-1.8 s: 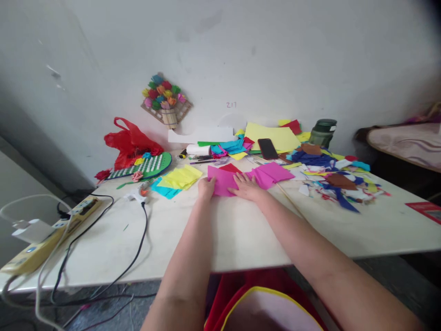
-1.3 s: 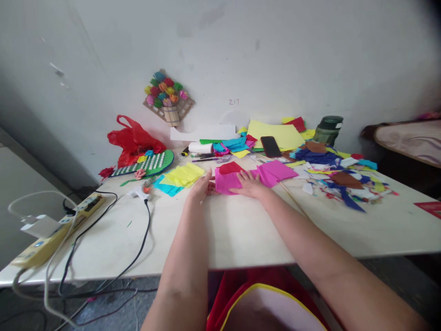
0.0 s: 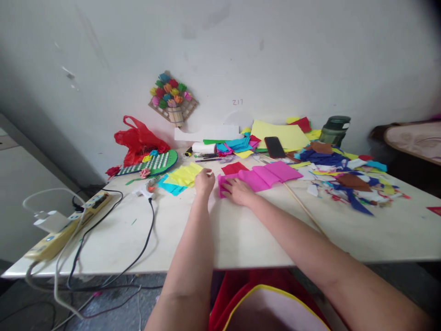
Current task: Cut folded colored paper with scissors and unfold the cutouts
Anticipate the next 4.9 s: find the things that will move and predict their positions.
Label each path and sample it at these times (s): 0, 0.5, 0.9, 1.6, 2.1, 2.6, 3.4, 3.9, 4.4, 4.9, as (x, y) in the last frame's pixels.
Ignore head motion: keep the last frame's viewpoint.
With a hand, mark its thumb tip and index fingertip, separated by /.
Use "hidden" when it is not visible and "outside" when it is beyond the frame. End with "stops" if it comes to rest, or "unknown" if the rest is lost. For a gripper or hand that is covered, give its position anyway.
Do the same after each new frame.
red crepe paper sheet: (234, 169) (234, 169) (234, 169) (234, 169) (234, 169) (234, 169) (234, 169) (234, 166) (233, 165) (220, 161)
left hand: (214, 174)/(213, 171) (234, 172)/(233, 170) (233, 179)/(231, 174) (228, 182)/(221, 177) (229, 181)/(222, 176) (229, 180)/(223, 174) (228, 173)/(224, 169) (231, 176)/(225, 171) (231, 177)/(225, 170) (205, 163)/(211, 166)
right hand: (222, 191)/(222, 185) (224, 195)/(221, 183) (225, 194)/(222, 180) (231, 186)/(232, 177) (239, 178)/(250, 173) (236, 181)/(241, 173) (236, 181)/(242, 174) (243, 165)/(247, 165) (241, 162)/(243, 163) (231, 159)/(231, 160)

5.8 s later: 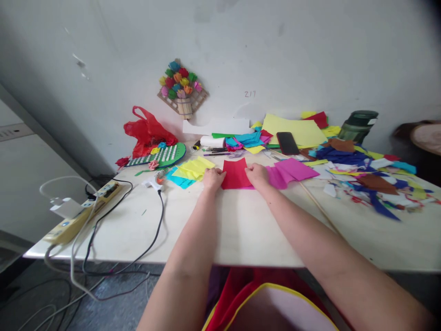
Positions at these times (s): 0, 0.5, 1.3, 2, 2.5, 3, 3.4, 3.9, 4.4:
left hand: (225, 172)/(224, 176) (227, 174)/(222, 177) (226, 177)/(223, 169) (224, 181)/(225, 175) (224, 182)/(225, 175) (224, 183)/(226, 175) (224, 180)/(226, 175) (231, 188)/(225, 174) (231, 181)/(225, 174)
right hand: (247, 169)/(246, 171) (249, 173)/(248, 173) (248, 173)/(247, 174) (248, 173)/(247, 174) (248, 174)/(248, 174) stops

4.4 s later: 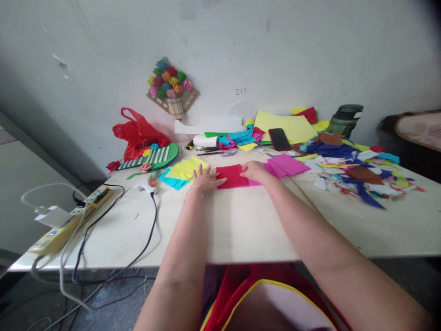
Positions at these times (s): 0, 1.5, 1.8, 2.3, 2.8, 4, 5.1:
left hand: (224, 180)/(219, 173) (215, 175)/(214, 180) (216, 177)/(217, 183) (220, 173)/(220, 184) (221, 177)/(220, 186) (219, 173)/(217, 168) (221, 178)/(217, 170)

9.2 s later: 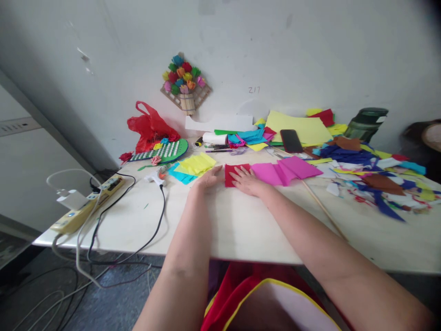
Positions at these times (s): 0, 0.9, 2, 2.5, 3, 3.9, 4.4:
left hand: (225, 180)/(223, 166) (224, 181)/(224, 167) (224, 181)/(226, 167) (223, 183)/(230, 182) (222, 182)/(229, 181) (223, 180)/(228, 173) (226, 179)/(226, 170)

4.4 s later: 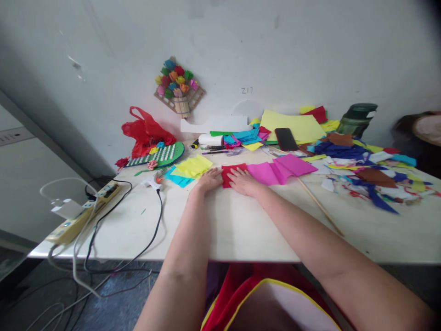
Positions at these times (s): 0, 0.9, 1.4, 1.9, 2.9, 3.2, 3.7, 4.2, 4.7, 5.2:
left hand: (223, 181)/(222, 171) (223, 181)/(228, 177) (236, 174)/(234, 167) (241, 178)/(236, 170) (242, 179)/(246, 172) (247, 185)/(247, 175) (246, 186)/(247, 177) (246, 187)/(247, 177) (247, 187)/(247, 177) (241, 179)/(244, 173)
right hand: (230, 182)/(228, 174) (242, 181)/(240, 170) (243, 181)/(242, 170) unknown

